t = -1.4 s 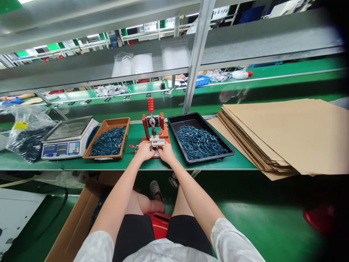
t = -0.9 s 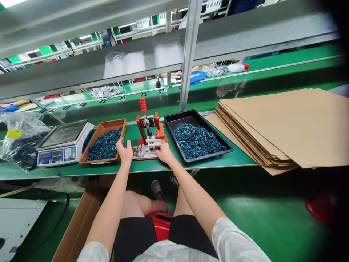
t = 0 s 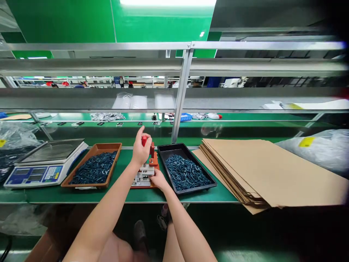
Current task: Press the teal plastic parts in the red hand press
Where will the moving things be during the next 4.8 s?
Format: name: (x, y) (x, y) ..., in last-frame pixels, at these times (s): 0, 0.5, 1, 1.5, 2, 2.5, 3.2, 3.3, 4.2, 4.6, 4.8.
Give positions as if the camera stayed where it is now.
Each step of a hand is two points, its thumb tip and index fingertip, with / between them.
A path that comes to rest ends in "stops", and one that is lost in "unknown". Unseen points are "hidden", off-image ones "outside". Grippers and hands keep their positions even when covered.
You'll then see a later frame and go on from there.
red hand press lever: (146, 141) (145, 133) (145, 136) stops
small red-handled toggle clamp: hidden hidden (131, 174) (122, 173) stops
left hand: (149, 139)/(146, 129) (147, 132)/(148, 125) (134, 172)/(134, 171) (125, 195)/(121, 188) (67, 247)/(68, 244) (103, 174)/(101, 172) (102, 174)/(102, 172) unknown
right hand: (150, 176)/(146, 172) (150, 175)/(148, 174) (146, 177)/(144, 172) (146, 187)/(143, 188) (165, 187)/(163, 183) (175, 180)/(176, 183) (179, 177)/(179, 177) (180, 176)/(179, 179) (156, 183)/(155, 182) (155, 180)/(154, 181) (150, 175)/(149, 174)

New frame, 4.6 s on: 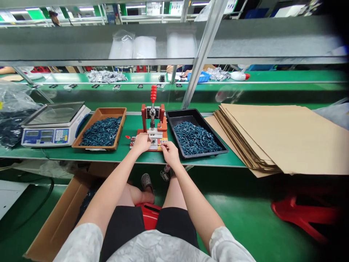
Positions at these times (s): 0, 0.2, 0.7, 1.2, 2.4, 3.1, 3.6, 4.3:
small red-handled toggle clamp: (128, 138) (128, 138) (128, 138) (133, 139) hidden (139, 134) (128, 137) (127, 137)
left hand: (151, 140)/(150, 139) (152, 145)/(151, 140) (151, 144)/(152, 141) (140, 136)/(139, 131) unknown
right hand: (162, 145)/(160, 145) (157, 140)/(155, 139) (153, 141)/(151, 139) (154, 140)/(152, 137) (163, 136)/(162, 133) (155, 141)/(153, 137) (156, 139)/(154, 136) (174, 148)/(172, 145)

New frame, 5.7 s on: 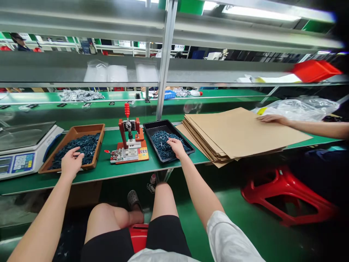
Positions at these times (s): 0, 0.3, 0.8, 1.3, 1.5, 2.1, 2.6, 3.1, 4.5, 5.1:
small red-handled toggle clamp: (107, 151) (107, 151) (107, 151) (107, 151) (107, 151) (107, 151) (107, 151) (107, 151) (115, 150) (117, 151)
left hand: (83, 153)/(81, 148) (104, 150)/(105, 147) (127, 151)/(129, 151) (130, 150)/(131, 151) (132, 151)/(131, 154) (133, 157)/(132, 153) (133, 156)/(132, 153) (132, 156)/(131, 153) (115, 140)/(117, 138) (117, 124)/(117, 122)
right hand: (168, 142)/(167, 143) (170, 140)/(167, 142) (141, 157)/(138, 155) (142, 156)/(141, 155) (143, 157)/(141, 156) (136, 151)/(134, 150) (135, 152)/(133, 151) (136, 152)/(133, 152) (135, 152)/(133, 152) (137, 151)/(135, 150)

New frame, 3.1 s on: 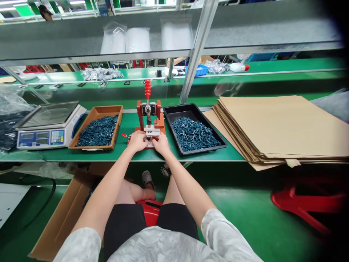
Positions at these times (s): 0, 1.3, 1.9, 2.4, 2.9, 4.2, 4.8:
red hand press lever: (147, 90) (147, 90) (147, 90) (147, 106) (149, 107) (148, 90) (148, 90)
small red-handled toggle clamp: (125, 135) (132, 134) (134, 135) (134, 135) (134, 135) (134, 135) (131, 135)
left hand: (149, 142)/(148, 139) (132, 125)/(134, 122) (134, 106)/(134, 104) (154, 102)/(155, 102) (153, 109)/(153, 101) (142, 102)/(138, 92) (122, 129)/(133, 131)

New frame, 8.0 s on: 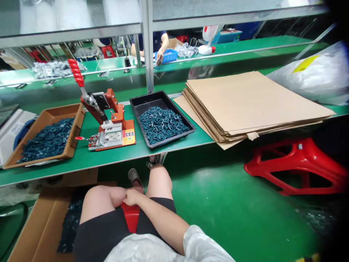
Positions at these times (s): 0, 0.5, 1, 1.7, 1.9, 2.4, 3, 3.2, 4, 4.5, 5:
smartphone: hidden hidden hidden outside outside outside (108, 208) (115, 206) (126, 212) (127, 211) (129, 210)
right hand: (125, 203)/(124, 202) (124, 204)/(122, 204) (123, 200)/(126, 199) (125, 203)/(124, 204) (125, 203)/(124, 204) (125, 205)/(124, 205) (123, 188)/(121, 194) (121, 184)/(120, 187) (131, 199)/(126, 195) (134, 202)/(129, 194) (135, 201)/(130, 193)

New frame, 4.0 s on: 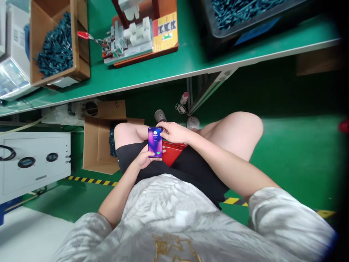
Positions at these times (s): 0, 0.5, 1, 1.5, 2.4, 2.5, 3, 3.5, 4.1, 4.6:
left hand: (155, 155)/(158, 142) (157, 154)/(160, 143) (155, 143)/(162, 143) (150, 140)/(163, 143) (159, 154)/(160, 143) (161, 154)/(161, 143) (162, 153)/(160, 142) (161, 153)/(159, 142) (161, 156)/(159, 140) (160, 158)/(159, 139)

